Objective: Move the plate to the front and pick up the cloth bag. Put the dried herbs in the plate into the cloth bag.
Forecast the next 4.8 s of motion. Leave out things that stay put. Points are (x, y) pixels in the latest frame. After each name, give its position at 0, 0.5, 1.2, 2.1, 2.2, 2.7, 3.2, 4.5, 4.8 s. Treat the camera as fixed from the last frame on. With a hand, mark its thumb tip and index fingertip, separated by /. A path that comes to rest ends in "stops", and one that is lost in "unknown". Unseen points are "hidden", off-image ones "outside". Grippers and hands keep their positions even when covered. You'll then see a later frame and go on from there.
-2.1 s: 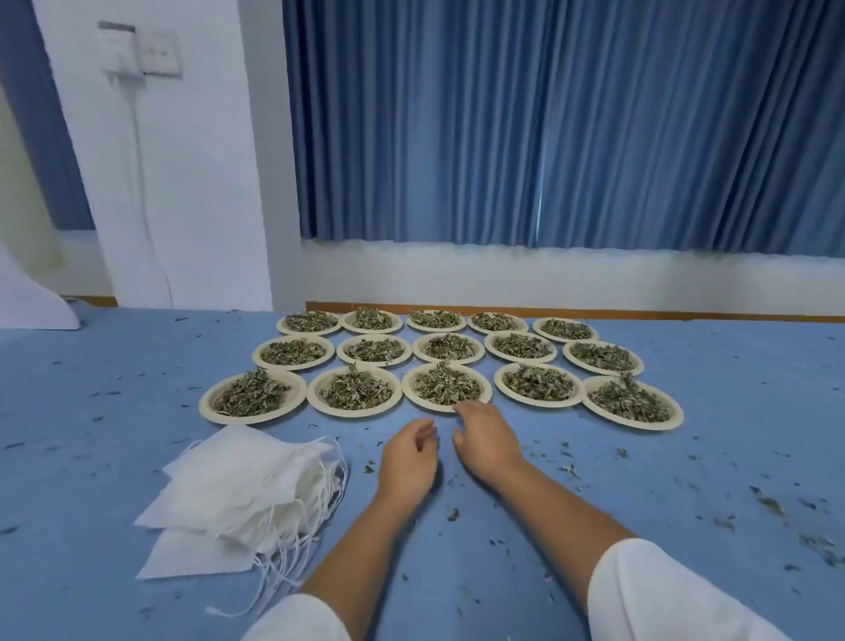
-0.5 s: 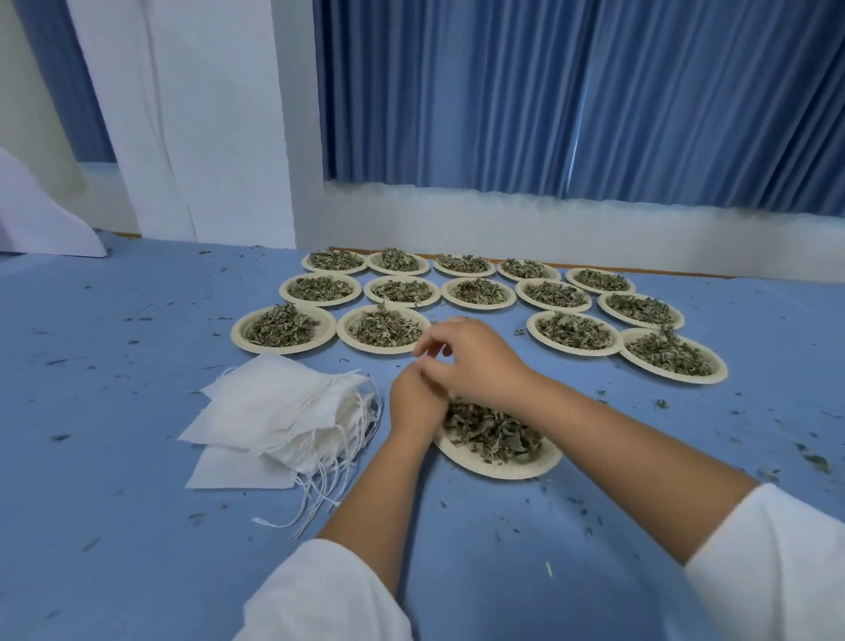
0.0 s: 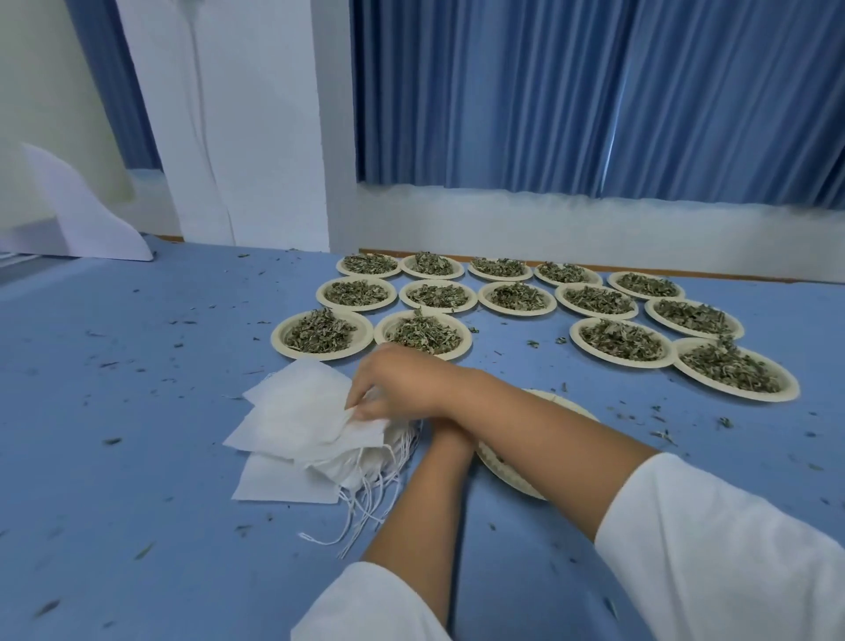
white drawstring cloth bag: (304, 403) (465, 274) (523, 349) (511, 359) (516, 356) (507, 358) (496, 356) (495, 380) (496, 370)
right hand: (355, 412)/(344, 400) (519, 285)/(514, 287) (545, 345)/(540, 335) (539, 370)/(531, 370) (546, 364)/(536, 364) (538, 362)/(527, 362) (514, 353)/(531, 348) (526, 426)/(517, 406) (534, 404)/(528, 392)

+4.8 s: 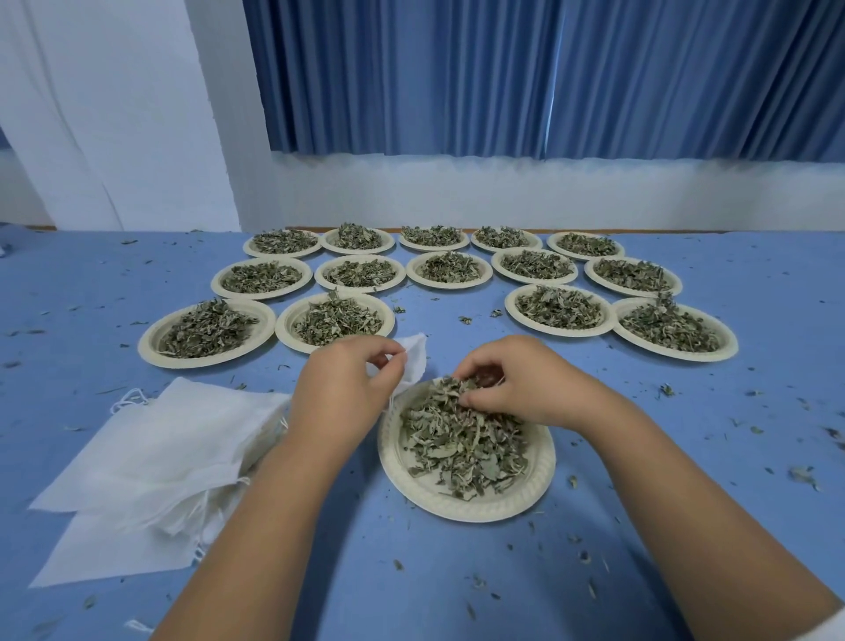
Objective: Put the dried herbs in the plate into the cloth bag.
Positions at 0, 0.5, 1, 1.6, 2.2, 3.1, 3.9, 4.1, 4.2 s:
white drawstring cloth bag: (408, 361) (417, 386) (397, 371) (419, 384) (419, 386) (427, 376) (429, 378) (437, 381) (442, 385)
dried green herbs: (462, 430) (438, 340) (446, 369) (445, 368) (441, 368) (446, 366) (439, 367) (467, 447) (467, 447)
left hand: (398, 353)/(406, 354) (417, 354)/(427, 356) (429, 353)/(439, 356) (418, 351)/(427, 355) (423, 351)/(434, 355) (426, 346)/(435, 348) (425, 351)/(434, 354) (436, 353)/(447, 355) (443, 359)/(455, 361)
right hand: (455, 397)/(448, 382) (440, 354)/(448, 328) (442, 393)/(448, 380) (440, 375)/(441, 360) (444, 371)/(445, 356) (455, 353)/(439, 343) (441, 367)/(431, 362) (441, 366)/(441, 362) (444, 374)/(446, 370)

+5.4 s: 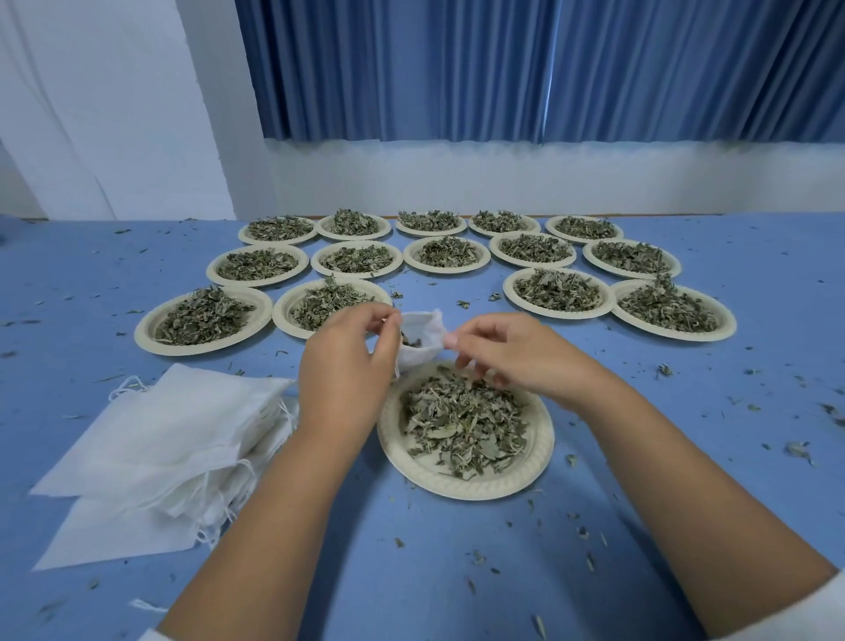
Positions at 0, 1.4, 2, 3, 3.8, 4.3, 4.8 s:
white drawstring cloth bag: (417, 340) (420, 380) (416, 371) (411, 368) (419, 369) (421, 363) (429, 365)
dried green herbs: (463, 420) (445, 330) (442, 351) (439, 349) (438, 352) (445, 344) (466, 431)
left hand: (393, 313)/(396, 311) (418, 339)/(433, 349) (416, 333)/(427, 337) (412, 334)/(423, 332) (424, 336)/(433, 338) stops
right hand: (438, 344)/(445, 350) (447, 331)/(449, 312) (439, 364)/(426, 348) (414, 367)/(424, 341) (441, 356)/(425, 345) (434, 356)/(435, 333) (437, 359)/(435, 339)

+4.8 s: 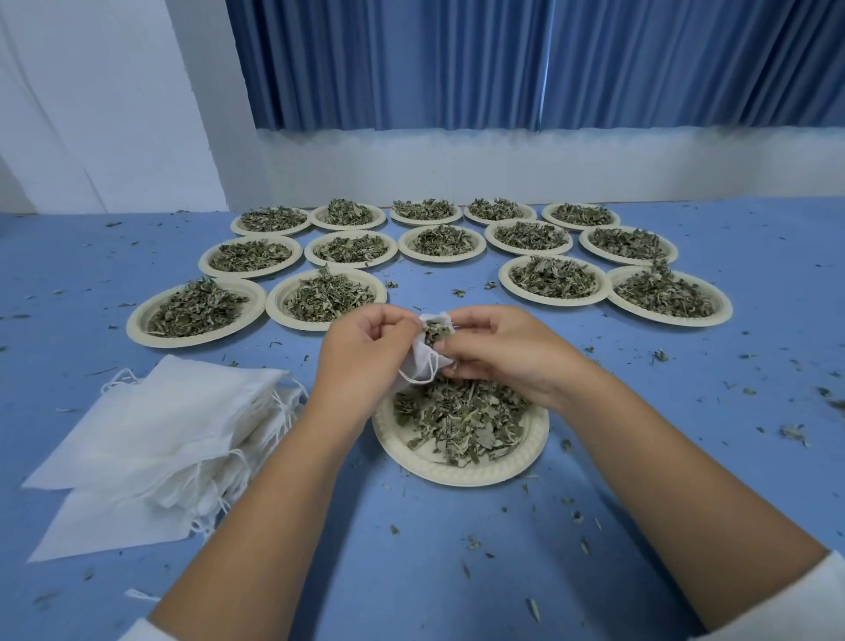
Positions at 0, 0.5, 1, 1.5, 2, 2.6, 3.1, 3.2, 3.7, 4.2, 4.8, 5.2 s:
white drawstring cloth bag: (422, 353) (432, 364) (428, 357) (408, 345) (395, 335) (415, 360) (417, 365) (415, 364) (421, 364) (431, 367) (422, 351) (419, 349)
dried green herbs: (461, 416) (461, 416) (461, 416) (457, 413) (459, 385) (452, 357) (445, 366) (442, 356) (470, 419) (470, 419) (469, 419) (464, 398)
left hand: (417, 323)/(428, 326) (435, 332)/(445, 332) (418, 327)/(429, 330) (392, 318)/(403, 321) (374, 310)/(384, 309) (418, 323)/(426, 331) (425, 331)/(431, 335) (421, 324)/(427, 329) (425, 327)/(434, 330) (430, 337)/(436, 342) (404, 323)/(412, 328) (401, 320)/(410, 325)
right hand: (431, 347)/(429, 327) (435, 357)/(441, 350) (427, 345)/(428, 344) (422, 425)/(420, 391) (431, 369)/(430, 361) (436, 344)/(436, 339) (430, 351)/(426, 345) (437, 341)/(425, 333) (422, 346)/(425, 347) (428, 349)/(434, 349) (454, 436)/(445, 400) (448, 414)/(437, 386)

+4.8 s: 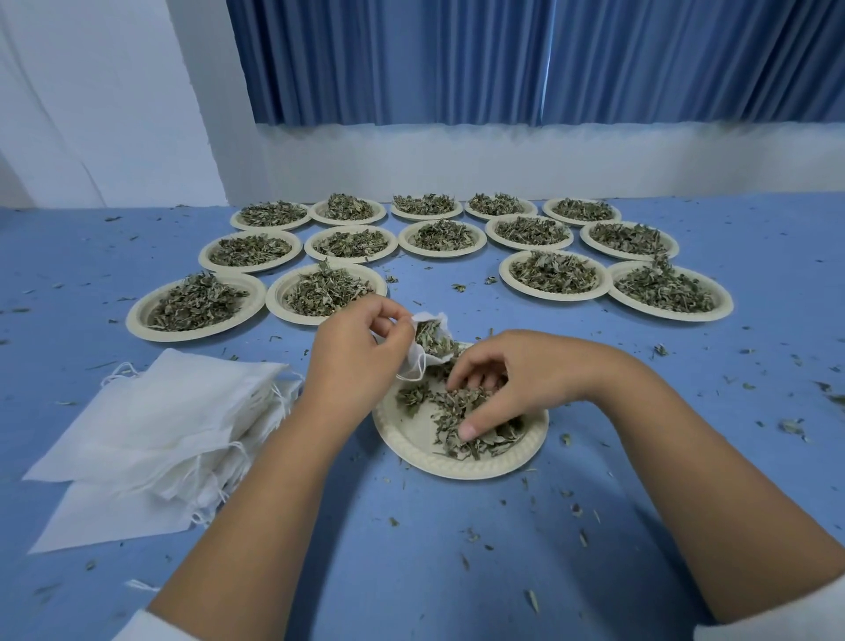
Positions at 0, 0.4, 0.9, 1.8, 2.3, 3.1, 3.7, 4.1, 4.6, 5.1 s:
white drawstring cloth bag: (421, 345) (419, 343) (410, 344) (415, 355) (416, 356) (421, 358) (438, 367) (427, 355) stops
dried green herbs: (469, 412) (464, 392) (445, 338) (448, 348) (436, 331) (441, 345) (472, 408) (472, 408) (461, 399) (458, 335)
left hand: (404, 317)/(412, 321) (401, 314)/(409, 318) (396, 311)/(405, 318) (416, 316)/(423, 321) (416, 317)/(423, 321) (422, 314)/(429, 318) (441, 326)/(449, 329) (419, 318)/(424, 321) (409, 312)/(414, 317) (415, 313)/(422, 319)
right hand: (454, 429)/(445, 394) (447, 407)/(437, 380) (439, 352)/(438, 335) (428, 359)/(428, 352) (429, 344)/(431, 317) (428, 330)/(425, 334) (430, 351)/(434, 344) (433, 339)/(431, 335) (456, 418)/(449, 394) (447, 336)/(445, 322)

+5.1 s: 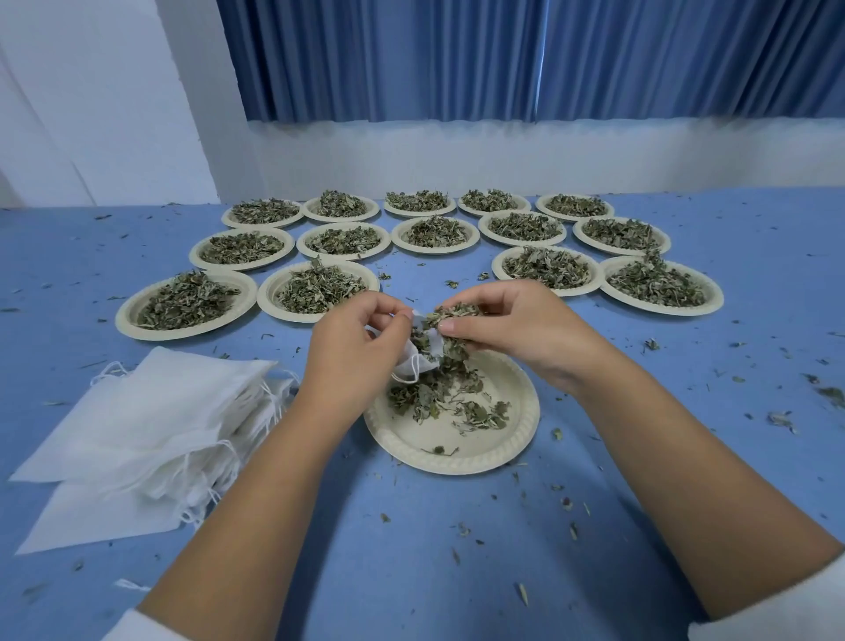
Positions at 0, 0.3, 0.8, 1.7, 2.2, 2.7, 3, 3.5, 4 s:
white drawstring cloth bag: (413, 352) (415, 354) (408, 348) (413, 347) (426, 346) (423, 354) (416, 339) (429, 353) (395, 331)
dried green herbs: (449, 330) (442, 329) (425, 328) (430, 333) (445, 399) stops
left hand: (406, 309)/(413, 315) (413, 311)/(422, 314) (399, 308)/(410, 308) (408, 301)/(418, 304) (421, 310)/(431, 312) (417, 315)/(427, 317) (396, 303)/(408, 307) (424, 315)/(434, 321) (370, 291)/(383, 297)
right hand: (438, 332)/(435, 318) (423, 343)/(425, 324) (432, 319)/(419, 309) (424, 324)/(413, 331) (423, 329)/(445, 322) (422, 332)/(416, 331) (437, 327)/(427, 325) (425, 355)/(416, 340) (438, 313)/(428, 329)

